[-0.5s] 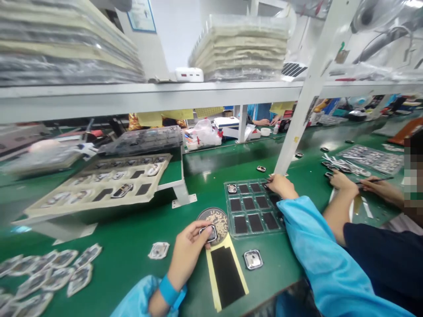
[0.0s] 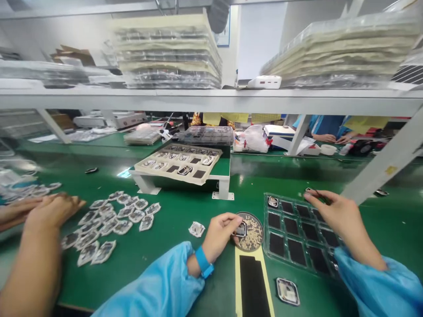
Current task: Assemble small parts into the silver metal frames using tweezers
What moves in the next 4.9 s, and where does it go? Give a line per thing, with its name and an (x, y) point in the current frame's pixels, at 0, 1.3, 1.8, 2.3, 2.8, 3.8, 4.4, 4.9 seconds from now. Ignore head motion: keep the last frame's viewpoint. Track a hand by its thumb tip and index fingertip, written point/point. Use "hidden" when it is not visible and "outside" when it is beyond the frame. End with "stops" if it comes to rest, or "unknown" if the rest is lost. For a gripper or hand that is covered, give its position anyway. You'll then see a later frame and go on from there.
black tweezers: hidden (264, 225) (264, 225) (266, 227) (265, 226) (263, 223) (270, 227) (260, 239)
silver metal frame: (239, 229) (249, 217) (255, 218) (255, 217) (256, 217) (251, 222) (251, 227) (245, 226)
left hand: (244, 218)/(244, 222) (248, 232)/(247, 215) (250, 233)/(249, 218) (252, 233)/(250, 219) (248, 229)/(250, 223) (250, 231)/(249, 232) (246, 235)/(249, 232) (244, 239)/(249, 233)

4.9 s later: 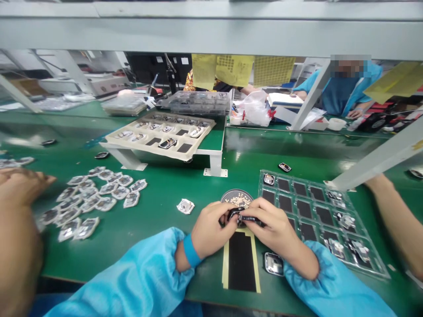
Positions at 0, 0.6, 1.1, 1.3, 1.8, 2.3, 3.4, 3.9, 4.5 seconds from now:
black tweezers: (251, 219) (249, 204) (273, 189) (270, 205) (263, 216) (268, 215) (274, 222) (276, 219) (275, 218)
silver metal frame: (233, 214) (191, 182) hidden hidden hidden (162, 160) stops
silver metal frame: hidden hidden hidden (184, 164) (236, 210) (235, 208) (232, 213) stops
left hand: (234, 218)/(240, 212) (193, 179)/(194, 181) unknown
right hand: (248, 218)/(240, 215) (246, 207)/(244, 206) (265, 196)/(262, 202) (262, 207)/(259, 212) (253, 220)/(252, 220) (258, 219)/(260, 219) (256, 219)/(254, 217) (256, 219)/(257, 215) (255, 218)/(257, 215)

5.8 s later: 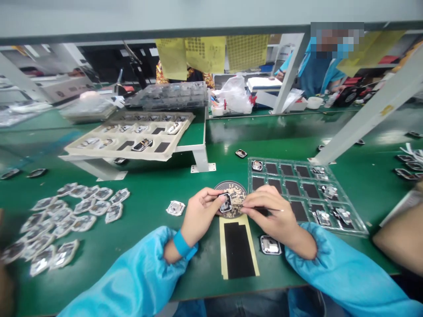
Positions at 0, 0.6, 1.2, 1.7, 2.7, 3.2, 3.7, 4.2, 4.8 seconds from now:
black tweezers: (259, 208) (263, 198) hidden hidden (306, 157) (246, 183) (253, 186) (244, 192) (244, 191)
silver metal frame: (225, 203) (229, 210) (223, 207) (221, 206) (220, 212) (222, 215) (222, 202) (223, 196) (223, 198)
small silver circuit board: hidden hidden hidden hidden (294, 169) (230, 200) (233, 190) (225, 198) (224, 200)
left hand: (228, 196)/(224, 194) (233, 203)/(231, 199) (233, 206)/(225, 200) (232, 204)/(226, 199) (227, 199)/(227, 202) (230, 202)/(225, 212) (217, 190)/(225, 192) (221, 199)/(224, 185) (227, 204)/(226, 189)
right hand: (244, 210)/(246, 208) (255, 212)/(252, 205) (318, 162)/(324, 161) (317, 167)/(322, 164) (300, 165)/(300, 165) (233, 186)/(232, 198) (238, 190)/(236, 191) (229, 195)/(233, 204) (228, 198)/(234, 194)

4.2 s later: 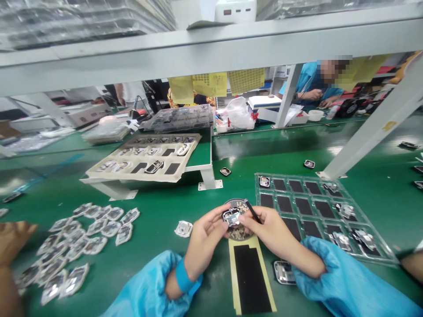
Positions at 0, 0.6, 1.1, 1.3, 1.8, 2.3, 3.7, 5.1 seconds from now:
black tweezers: (252, 212) (252, 211) (252, 214) (249, 215) (248, 213) (248, 222) (265, 198) (262, 224)
silver metal frame: (225, 171) (225, 171) (225, 171) (225, 171) (225, 171) (225, 171) (195, 174) (231, 237)
left hand: (230, 221)/(232, 205) (236, 226)/(234, 209) (240, 224)/(240, 214) (242, 227)/(242, 220) (236, 223)/(237, 215) (231, 224)/(237, 214) (200, 173)/(196, 171) (239, 238)/(240, 225)
right hand: (238, 216)/(243, 226) (237, 220)/(242, 215) (238, 223)/(241, 221) (237, 224)/(243, 224) (236, 223)/(237, 219) (241, 223)/(235, 222) (260, 205)/(255, 211) (254, 231)/(257, 229)

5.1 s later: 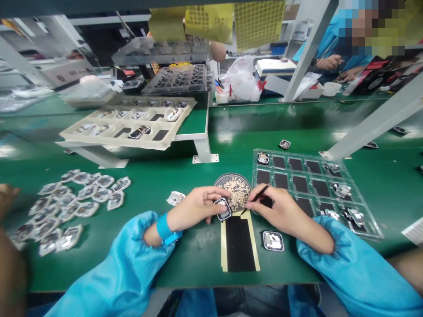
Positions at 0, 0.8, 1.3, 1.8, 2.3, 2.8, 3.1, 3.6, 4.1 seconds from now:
black tweezers: (256, 198) (264, 205) (260, 206) (263, 205) (259, 201) (348, 159) (340, 157) (250, 186) (249, 192)
silver metal frame: (223, 209) (224, 212) (225, 213) (224, 209) (224, 209) (227, 212) (225, 212) (220, 205) (222, 194)
small silver circuit board: hidden hidden hidden hidden hidden (334, 167) (333, 166) (238, 194) (229, 204)
left hand: (230, 210)/(233, 198) (231, 209)/(238, 203) (231, 210)/(238, 201) (228, 215)/(238, 199) (227, 212)/(235, 200) (235, 207)/(233, 202) (234, 205)/(234, 200) (225, 191)/(229, 191) (226, 203)/(231, 185)
right hand: (247, 204)/(250, 202) (250, 209)/(252, 208) (248, 210)/(248, 208) (248, 211)/(249, 208) (256, 199)/(259, 198) (339, 163)/(342, 164) (332, 167)/(339, 165) (244, 193)/(245, 188) (233, 200)/(237, 207)

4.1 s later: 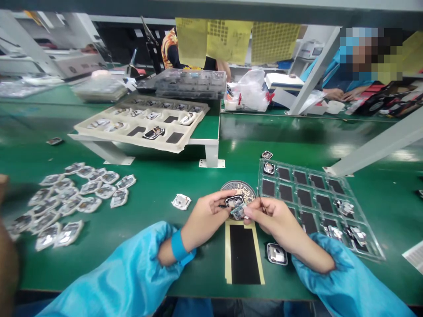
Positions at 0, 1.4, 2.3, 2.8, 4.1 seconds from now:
black tweezers: (259, 203) (258, 201) (260, 201) (258, 202) (250, 211)
silver metal frame: (234, 203) (238, 205) (241, 205) (246, 208) (238, 211)
left hand: (234, 211)/(239, 193) (233, 213)/(240, 193) (239, 211)/(242, 193) (244, 213)/(245, 198) (233, 211)/(242, 207)
right hand: (243, 209)/(246, 216) (244, 204)/(247, 215) (242, 205)/(248, 212) (243, 210)/(242, 205) (245, 214)/(238, 211)

